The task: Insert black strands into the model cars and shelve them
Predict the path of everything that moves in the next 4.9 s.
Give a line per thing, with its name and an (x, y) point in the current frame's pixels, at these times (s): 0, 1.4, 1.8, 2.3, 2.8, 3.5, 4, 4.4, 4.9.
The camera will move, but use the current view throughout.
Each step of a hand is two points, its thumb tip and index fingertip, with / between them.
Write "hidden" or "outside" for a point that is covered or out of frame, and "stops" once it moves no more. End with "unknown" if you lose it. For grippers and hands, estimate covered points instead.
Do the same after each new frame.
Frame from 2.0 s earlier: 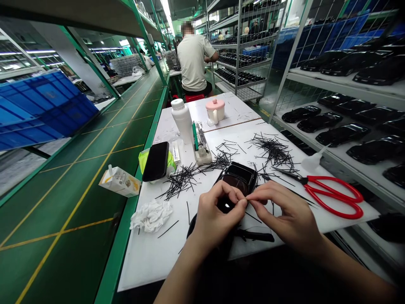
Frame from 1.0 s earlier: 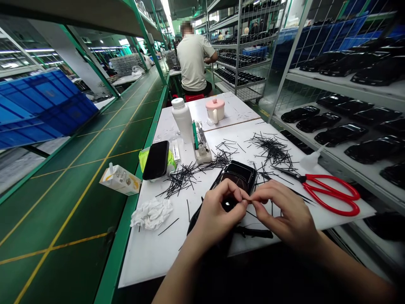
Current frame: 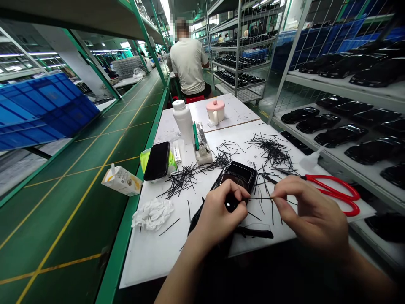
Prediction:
thin black strand: (260, 198) (264, 203) (272, 208) (269, 209) (243, 210) (241, 216) (248, 214) (256, 207) (257, 207)
left hand: (241, 206)/(237, 203) (243, 202)/(242, 204) (239, 203)/(242, 200) (237, 200)/(241, 199) (224, 189)/(227, 186) unknown
right hand: (274, 197)/(273, 203) (254, 202)/(246, 202) (255, 210)/(252, 213) (255, 212)/(249, 214) (251, 213)/(241, 213) (249, 219)/(239, 221) (252, 221)/(247, 226) (262, 209)/(255, 214) (261, 205)/(255, 210)

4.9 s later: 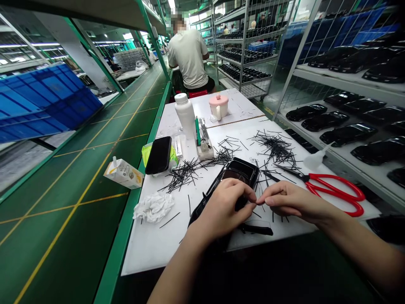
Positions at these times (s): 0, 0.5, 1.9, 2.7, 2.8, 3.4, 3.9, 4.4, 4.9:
red-handled scissors: (321, 186) (321, 186) (298, 213) (294, 215) (297, 209) (310, 179) (317, 184) stops
small translucent glue bottle: (315, 160) (315, 160) (315, 160) (315, 160) (315, 160) (315, 160) (311, 154) (290, 203) (270, 202)
thin black strand: (257, 203) (256, 204) (243, 187) (241, 187) (241, 186) hidden hidden hidden hidden
left hand: (253, 204)/(256, 205) (249, 204)/(249, 209) (239, 189)/(232, 193) (240, 189)/(231, 193) (240, 189)/(231, 193) (238, 186)/(229, 191) (235, 186)/(227, 190) (235, 186)/(229, 191) (236, 187)/(231, 191)
right hand: (262, 202)/(255, 207) (261, 202)/(253, 208) (300, 221)/(289, 198) (294, 223)/(285, 205) unknown

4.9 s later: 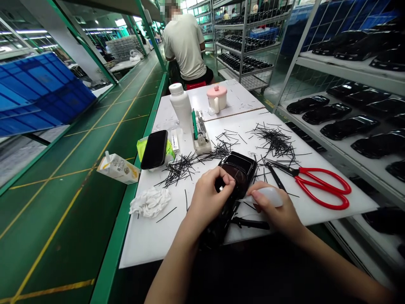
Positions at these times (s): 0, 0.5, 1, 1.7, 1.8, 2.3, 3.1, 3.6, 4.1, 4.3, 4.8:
small translucent glue bottle: (267, 198) (267, 197) (267, 198) (324, 147) (321, 150) (315, 155) stops
black tweezers: (276, 177) (276, 177) (276, 177) (276, 177) (276, 177) (276, 177) (292, 179) (292, 179) (290, 179) (290, 180) (273, 196)
thin black strand: hidden hidden hidden hidden hidden hidden (247, 186) (246, 188) (247, 189) (247, 189) (239, 205)
left hand: (233, 182)/(227, 187) (232, 183)/(228, 188) (232, 183)/(227, 187) (231, 181)/(225, 186) (233, 181)/(226, 186) (240, 188)/(234, 193) (239, 189)/(233, 196) (240, 190)/(232, 197) (241, 190)/(233, 197) (242, 190)/(232, 197) (226, 177)/(220, 180)
right hand: (250, 191)/(249, 199) (251, 190)/(248, 198) (250, 190)/(248, 199) (312, 151)/(313, 134) (312, 151)/(308, 143) (293, 174)/(301, 174) (272, 182)/(274, 180) (271, 183)/(274, 182) (270, 183)/(273, 183) (269, 183)/(273, 183) (256, 202)/(257, 203)

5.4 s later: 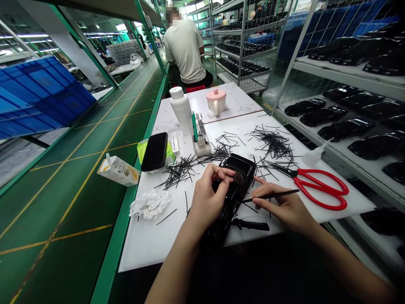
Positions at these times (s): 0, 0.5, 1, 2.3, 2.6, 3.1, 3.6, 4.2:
black tweezers: (272, 196) (271, 195) (271, 194) (257, 194) (271, 182) (265, 191) (261, 195) (303, 162)
right hand: (254, 201)/(255, 202) (253, 202)/(252, 201) (254, 201)/(253, 199) (242, 200)/(242, 205) (249, 195)/(249, 198) (247, 199)/(247, 202) (246, 200)/(245, 204) (277, 165)/(283, 173)

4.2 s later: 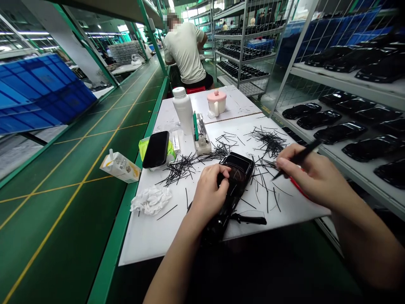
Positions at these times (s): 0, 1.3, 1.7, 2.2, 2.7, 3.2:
black tweezers: (297, 159) (267, 182) stops
thin black strand: hidden (232, 123) (269, 170) (253, 190) (253, 190) (253, 153)
left hand: (222, 181)/(227, 181) (233, 186)/(239, 181) (223, 177)/(234, 175) (222, 176)/(231, 173) (223, 177)/(231, 174) (221, 185)/(227, 176)
right hand: (274, 161)/(279, 169) (242, 101)/(249, 110) (280, 163)/(284, 172) (263, 180)/(265, 186) (262, 182)/(265, 188) (259, 150)/(261, 155)

